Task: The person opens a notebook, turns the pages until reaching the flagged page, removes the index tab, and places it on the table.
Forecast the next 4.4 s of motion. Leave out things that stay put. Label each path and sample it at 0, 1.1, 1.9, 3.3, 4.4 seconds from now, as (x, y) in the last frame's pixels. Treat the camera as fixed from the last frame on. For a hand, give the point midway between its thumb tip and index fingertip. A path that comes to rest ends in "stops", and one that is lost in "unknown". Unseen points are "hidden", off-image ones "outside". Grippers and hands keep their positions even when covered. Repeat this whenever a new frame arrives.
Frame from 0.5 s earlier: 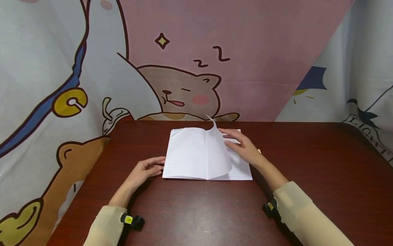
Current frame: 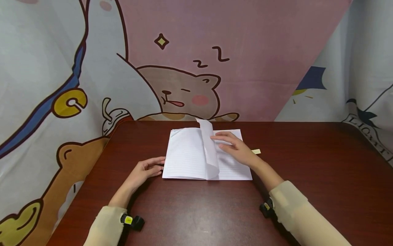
white lined notebook page: (209, 149) (187, 155) stops
left hand: (167, 163) (167, 163) (173, 152) (210, 150) (210, 157)
right hand: (219, 142) (202, 157) (223, 143) (259, 140) (258, 152)

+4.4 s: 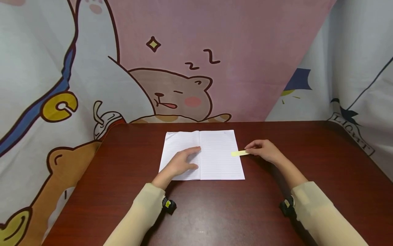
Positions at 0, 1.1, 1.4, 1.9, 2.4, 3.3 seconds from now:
yellow index tab: (241, 153) (243, 154) (244, 152) (247, 151) (252, 153) (252, 154)
right hand: (250, 151) (251, 152) (253, 152) (255, 149) (260, 150) (268, 142)

